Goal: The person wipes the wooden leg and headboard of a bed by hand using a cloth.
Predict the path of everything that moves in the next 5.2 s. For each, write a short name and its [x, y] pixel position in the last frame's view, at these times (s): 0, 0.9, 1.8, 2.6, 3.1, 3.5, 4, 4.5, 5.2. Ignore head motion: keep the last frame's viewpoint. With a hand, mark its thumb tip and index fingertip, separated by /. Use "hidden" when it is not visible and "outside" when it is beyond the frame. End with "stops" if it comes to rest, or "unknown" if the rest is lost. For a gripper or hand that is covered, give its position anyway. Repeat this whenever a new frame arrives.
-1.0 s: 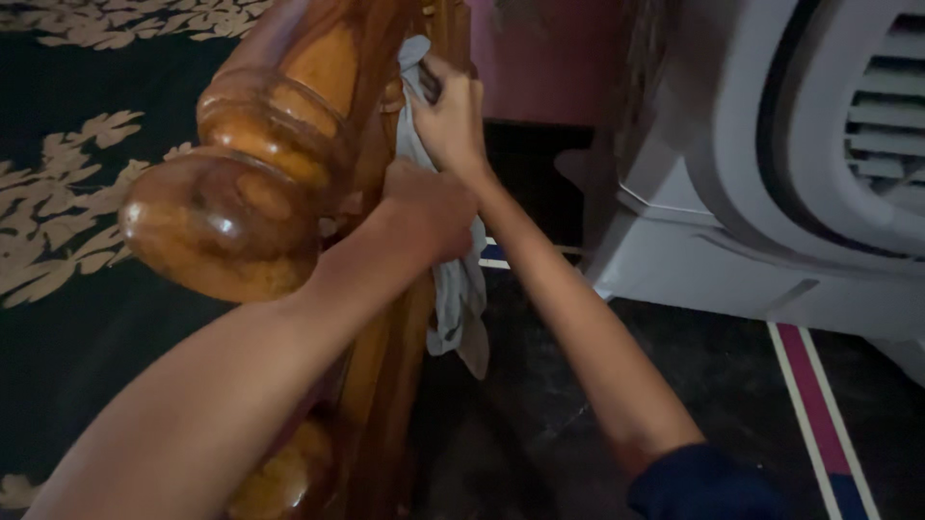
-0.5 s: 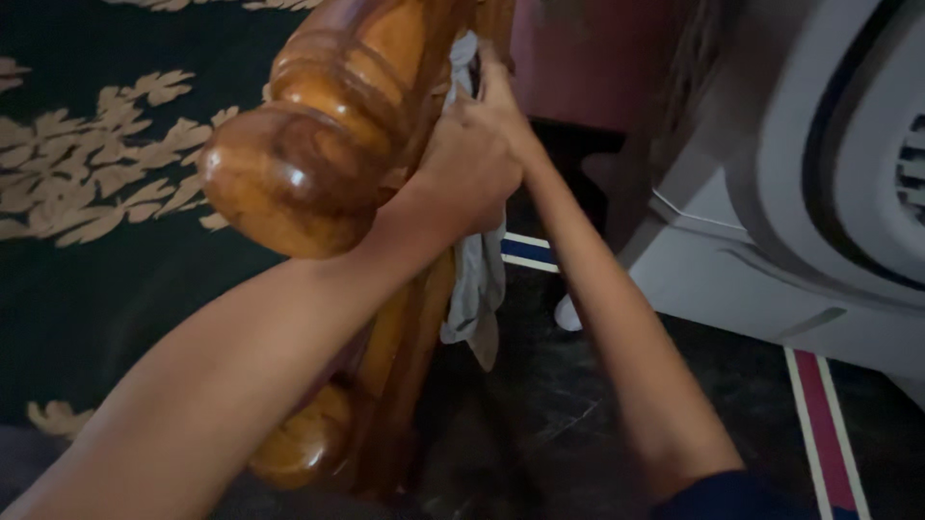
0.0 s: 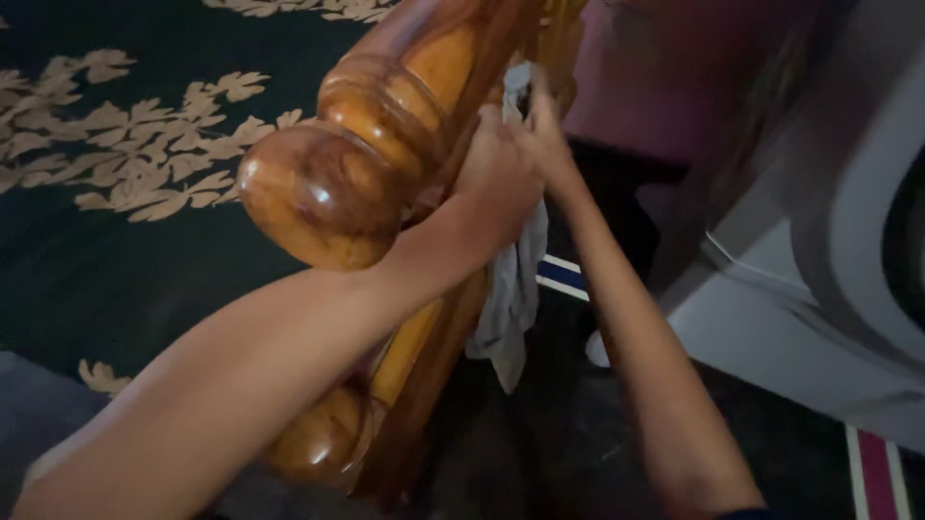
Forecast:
light grey cloth: [517, 254] [529, 239] [548, 241] [520, 166] [548, 193] [542, 203] [546, 188] [539, 208] [534, 205]
left hand: [514, 193]/[512, 160] [514, 205]/[521, 165] [627, 70]/[629, 14] [522, 314]/[503, 305] [531, 290]/[504, 304] [507, 279]/[453, 294] [554, 210]/[556, 204] [442, 106]/[429, 45] [369, 196]/[388, 193]
right hand: [504, 111]/[533, 64] [499, 114]/[529, 72] [503, 178]/[511, 158] [534, 117]/[552, 88] [476, 101]/[520, 65] [491, 98]/[524, 62] [470, 134]/[507, 103] [473, 102]/[517, 72] [474, 98]/[522, 72]

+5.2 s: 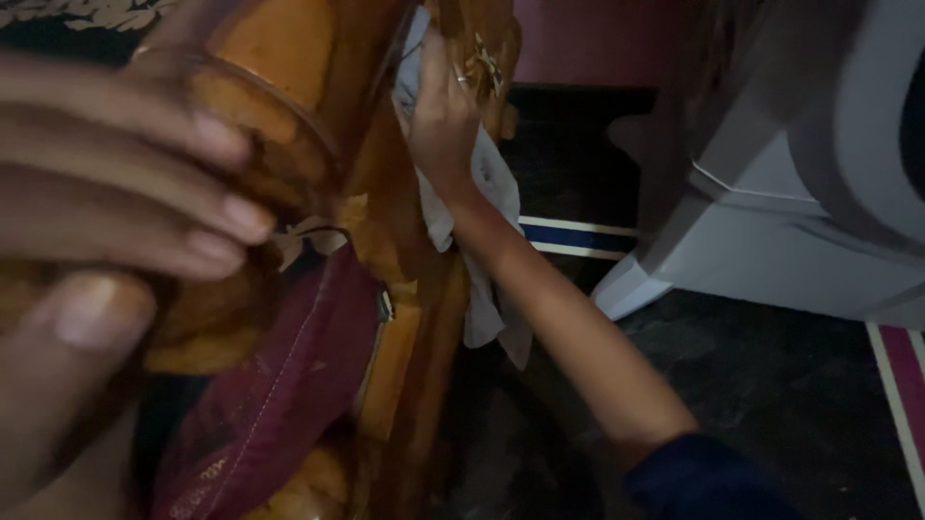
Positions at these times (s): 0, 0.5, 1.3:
light grey cloth: [488, 185] [491, 189] [462, 216]
left hand: [170, 329]/[234, 285] [152, 266]/[245, 222] [56, 247]/[196, 252]
right hand: [386, 72]/[432, 26] [402, 90]/[429, 51] [411, 110]/[421, 84]

